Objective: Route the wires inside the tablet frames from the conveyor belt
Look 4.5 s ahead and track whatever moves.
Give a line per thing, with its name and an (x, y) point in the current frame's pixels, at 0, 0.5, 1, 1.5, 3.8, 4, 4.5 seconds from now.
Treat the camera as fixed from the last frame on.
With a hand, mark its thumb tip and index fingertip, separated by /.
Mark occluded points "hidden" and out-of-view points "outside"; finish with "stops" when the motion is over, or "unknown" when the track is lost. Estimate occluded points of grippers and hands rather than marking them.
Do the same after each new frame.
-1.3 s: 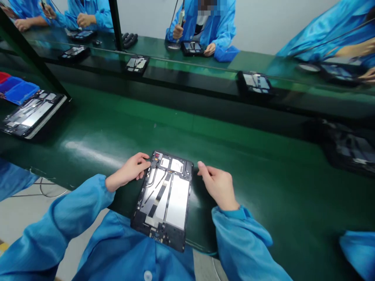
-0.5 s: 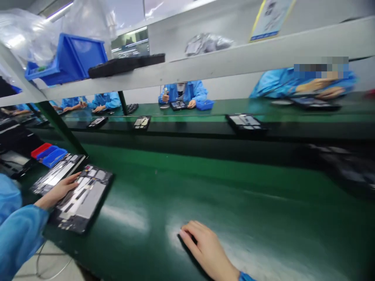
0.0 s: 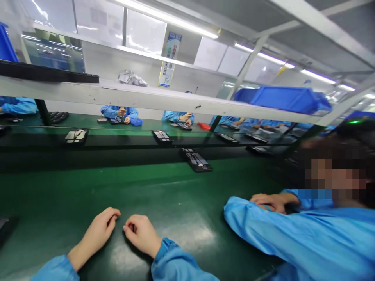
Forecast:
open black tablet frame with silver panels: (196, 160) (196, 160) (196, 160) (196, 160) (162, 159) (150, 161) (101, 272)
left hand: (116, 216)/(121, 217) (126, 211)/(128, 209) (126, 214)/(130, 212) (126, 213)/(131, 212) (126, 215)/(131, 212) (126, 205)/(129, 201) outside
right hand: (127, 227)/(126, 229) (133, 210)/(132, 212) (132, 209)/(131, 213) (133, 208)/(132, 212) (170, 163)/(173, 164) (158, 165)/(160, 165) outside/(135, 272)

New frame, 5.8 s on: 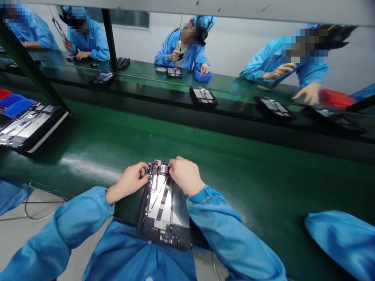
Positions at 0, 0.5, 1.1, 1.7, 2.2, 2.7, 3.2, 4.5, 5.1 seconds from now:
left hand: (147, 175)/(149, 170) (151, 175)/(153, 169) (154, 176)/(153, 168) (151, 173)/(154, 170) (152, 172)/(155, 170) (154, 169)/(154, 173) (155, 168)/(157, 170) (167, 182)/(168, 178) (182, 177)/(181, 181)
right hand: (174, 167)/(171, 168) (166, 170)/(167, 172) (171, 175)/(168, 175) (171, 174)/(168, 173) (171, 179)/(165, 176) (173, 180)/(169, 177) (181, 175)/(180, 170) (194, 184)/(194, 181) (195, 185)/(197, 183)

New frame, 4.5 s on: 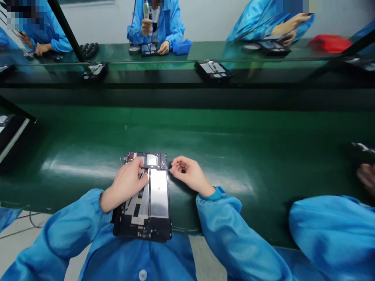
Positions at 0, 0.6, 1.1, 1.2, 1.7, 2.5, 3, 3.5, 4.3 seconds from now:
open black tablet frame with silver panels: (144, 196) (145, 196) (144, 197) (143, 197) (144, 197) (143, 195) (133, 195) (140, 194) (146, 195)
left hand: (143, 174)/(144, 169) (159, 166)/(159, 170) (162, 167)/(164, 167) (166, 169)/(166, 169) (157, 163)/(158, 166) (125, 162)/(129, 160) (119, 179)/(125, 178) (123, 199)/(125, 188) (123, 194)/(119, 190)
right hand: (171, 170)/(172, 167) (172, 171)/(175, 168) (171, 165)/(177, 163) (167, 163)/(173, 162) (161, 167)/(164, 163) (173, 157)/(177, 155) (122, 197)/(125, 197) (129, 185)/(127, 186) (129, 177)/(127, 179)

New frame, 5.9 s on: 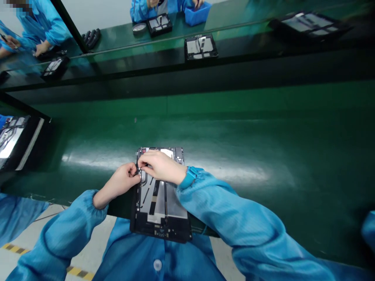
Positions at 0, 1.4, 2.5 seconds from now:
open black tablet frame with silver panels: (161, 194) (153, 200) (55, 167)
left hand: (137, 177)/(131, 175) (144, 159)/(136, 162) (128, 146)/(132, 145)
right hand: (144, 167)/(141, 168) (158, 149)/(154, 142) (152, 142)/(151, 136)

